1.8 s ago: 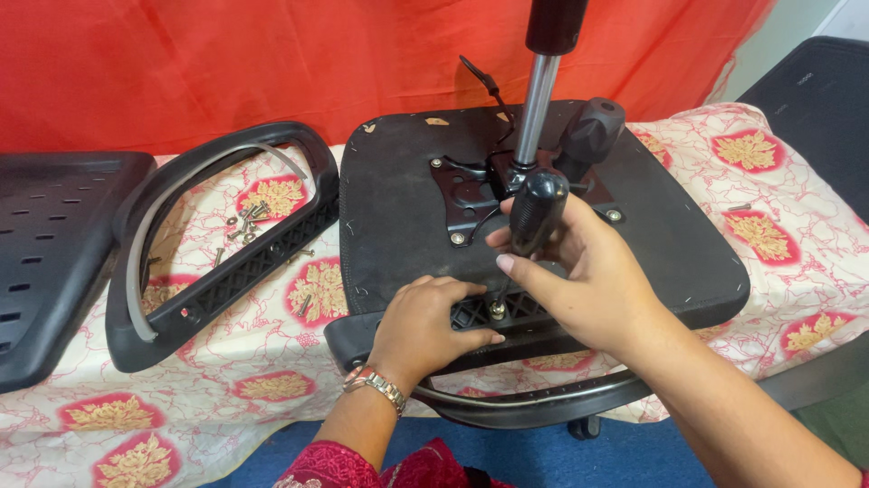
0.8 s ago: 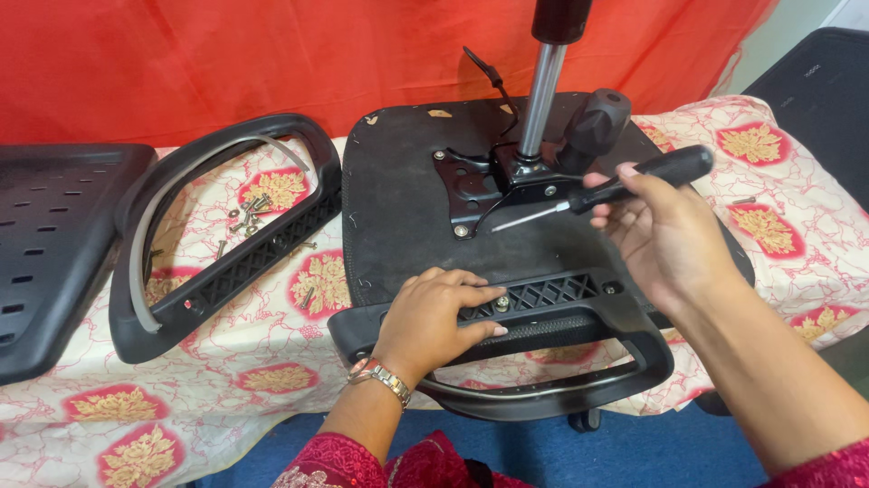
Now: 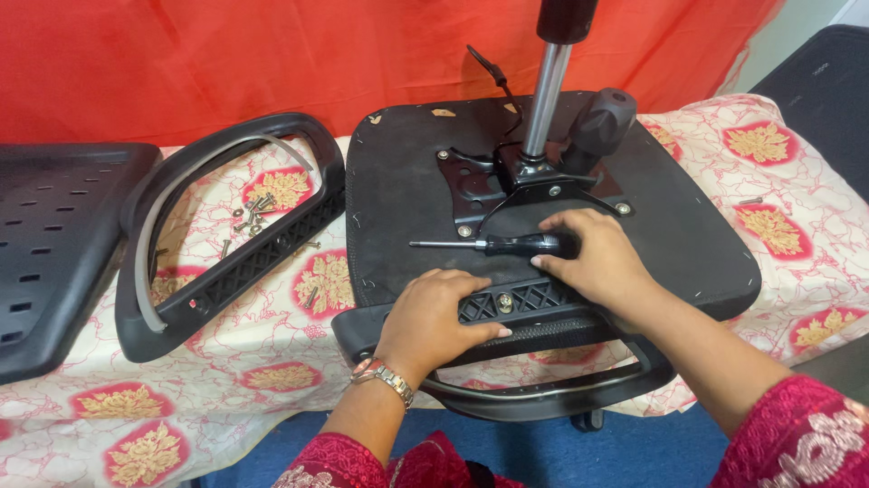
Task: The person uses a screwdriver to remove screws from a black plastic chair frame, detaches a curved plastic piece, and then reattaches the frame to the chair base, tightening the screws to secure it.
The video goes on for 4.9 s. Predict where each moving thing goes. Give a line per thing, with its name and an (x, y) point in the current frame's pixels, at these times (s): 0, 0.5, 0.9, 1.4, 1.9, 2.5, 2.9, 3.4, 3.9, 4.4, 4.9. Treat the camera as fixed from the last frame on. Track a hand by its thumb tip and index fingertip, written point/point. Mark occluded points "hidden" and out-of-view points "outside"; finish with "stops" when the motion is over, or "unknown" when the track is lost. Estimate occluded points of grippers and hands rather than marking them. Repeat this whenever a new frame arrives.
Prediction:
right hand: (536, 260)/(547, 227) (495, 321)/(508, 315) (500, 307)/(502, 293) (507, 315)/(502, 291) (502, 311)/(505, 298) (499, 309)/(511, 302) (503, 311)/(504, 299) (499, 312)/(504, 291) (503, 310)/(508, 300) (503, 309)/(499, 292) (498, 308)/(515, 299)

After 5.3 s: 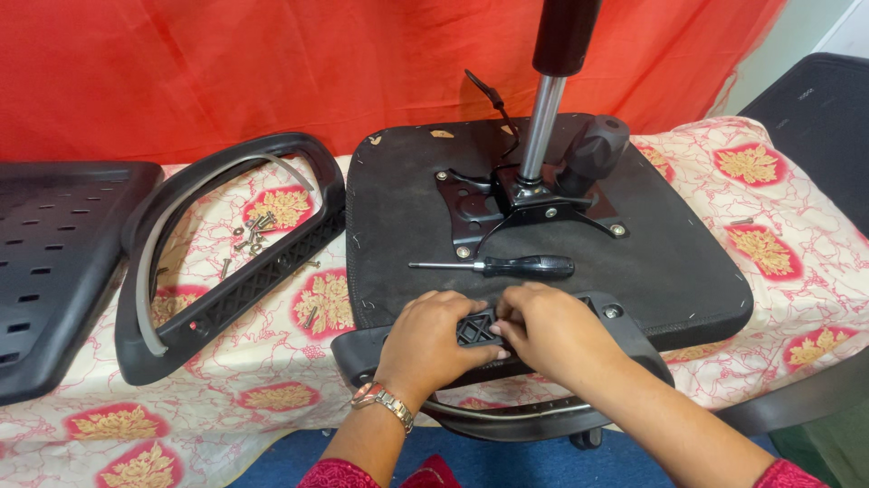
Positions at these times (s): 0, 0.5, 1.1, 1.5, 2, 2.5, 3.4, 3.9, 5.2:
left hand: (502, 355)/(480, 311) (498, 358)/(476, 318) (500, 355)/(480, 309) (496, 354)/(478, 312) (495, 352)/(480, 310) (500, 355)/(480, 311) (500, 355)/(479, 309) (495, 354)/(480, 310) (490, 324)/(480, 296)
right hand: (499, 329)/(506, 319) (510, 331)/(491, 315) (501, 331)/(506, 321) (501, 330)/(498, 313) (501, 330)/(504, 308) (499, 327)/(507, 317) (500, 329)/(500, 316) (508, 331)/(502, 320) (499, 313)/(500, 297)

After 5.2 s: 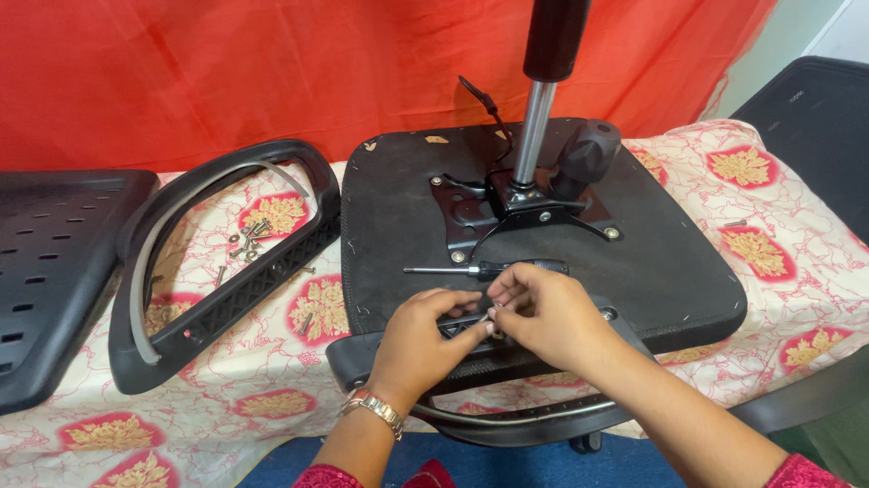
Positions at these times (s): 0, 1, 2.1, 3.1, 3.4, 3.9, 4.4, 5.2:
black-handled screwdriver: (489, 271) (489, 271) (489, 271) (510, 266) (621, 233) (695, 230) (702, 230) (697, 245)
silver screw with washer: (493, 323) (304, 283) (309, 291) (305, 283) stops
left hand: (487, 328)/(477, 299) (308, 287)/(298, 283) (301, 296)/(305, 284) (509, 321)/(497, 299) (558, 346)/(549, 297) (587, 353)/(590, 297) (596, 345)/(599, 307) (600, 343)/(586, 290)
right hand: (496, 317)/(497, 300) (476, 304)/(488, 308) (474, 302)/(487, 309) (542, 283)/(548, 244) (641, 210)/(641, 203) (705, 195)/(729, 187) (688, 213)/(733, 185) (665, 231)/(730, 217)

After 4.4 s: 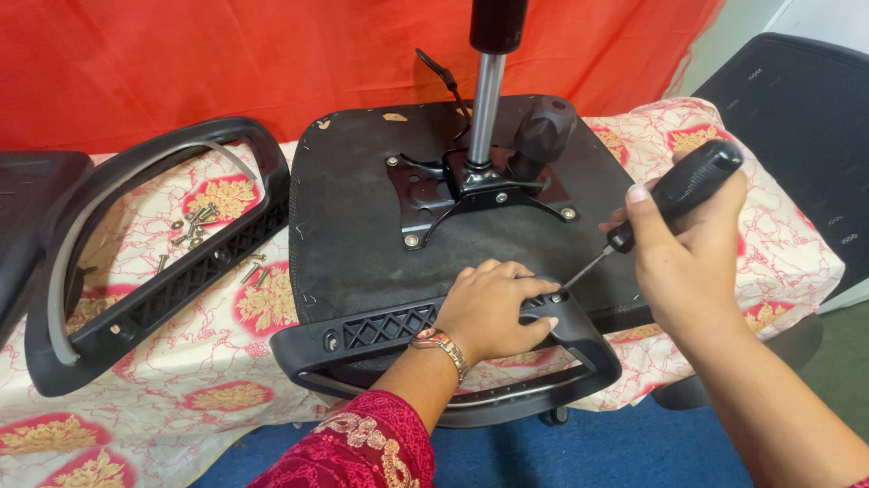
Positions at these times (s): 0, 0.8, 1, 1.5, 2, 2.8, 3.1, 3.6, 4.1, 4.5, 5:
black-handled screwdriver: (652, 210) (647, 225) (653, 232) (653, 228) (652, 220) (642, 219) (653, 221) (646, 221) (617, 227) (606, 221) (602, 218)
left hand: (551, 328)/(555, 290) (555, 326)/(543, 273) (556, 326)/(537, 269) (557, 327)/(537, 271) (558, 327)/(539, 271) (551, 320)/(555, 290) (552, 321)/(548, 295) (552, 318)/(546, 295) (552, 315)/(537, 270) stops
right hand: (638, 192)/(682, 164) (615, 212)/(678, 196) (605, 212)/(698, 206) (603, 209)/(701, 202) (604, 194)/(695, 191) (617, 232)/(665, 182) (623, 230)/(676, 188) (610, 231)/(675, 195) (583, 238)/(598, 210) (575, 240)/(604, 211) (575, 238)/(598, 193)

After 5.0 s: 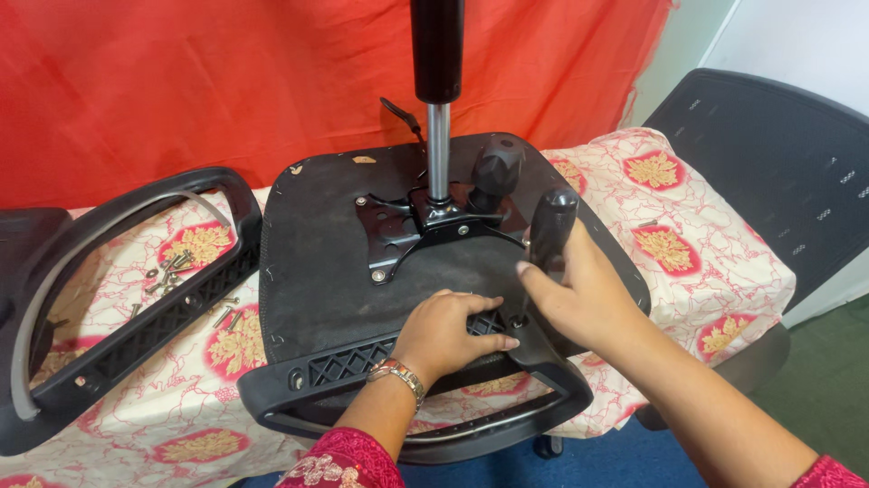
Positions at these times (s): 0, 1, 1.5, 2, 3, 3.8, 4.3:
black-handled screwdriver: (546, 244) (553, 250) (551, 259) (552, 251) (553, 238) (549, 237) (564, 238)
right hand: (522, 264)/(539, 221) (526, 279)/(542, 253) (523, 287)/(535, 264) (526, 279)/(535, 247) (530, 267)/(534, 229) (528, 258)/(537, 216) (531, 255)/(544, 224)

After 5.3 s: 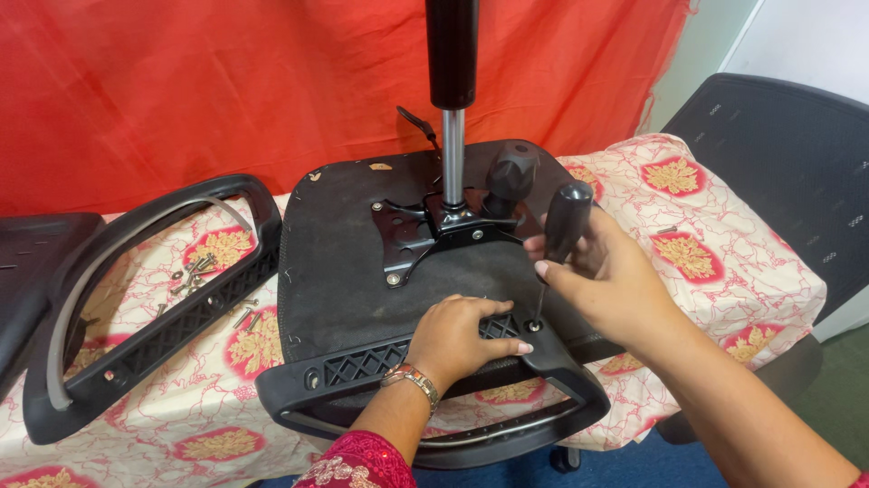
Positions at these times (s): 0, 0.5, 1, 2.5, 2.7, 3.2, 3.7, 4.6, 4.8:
black-handled screwdriver: (559, 241) (570, 252) (580, 249) (647, 211) (615, 234) (569, 249) (560, 247) stops
left hand: (529, 354)/(507, 307) (527, 352)/(506, 306) (528, 352)/(507, 307) (524, 346)/(529, 322) (525, 347)/(530, 323) (525, 347)/(532, 322) (527, 349)/(511, 301) stops
right hand: (542, 266)/(549, 221) (536, 276)/(538, 249) (543, 266)/(561, 245) (629, 214)/(667, 194) (607, 234)/(629, 216) (564, 275)/(579, 247) (525, 327)/(542, 321) (529, 327)/(539, 320) (534, 324)/(537, 315)

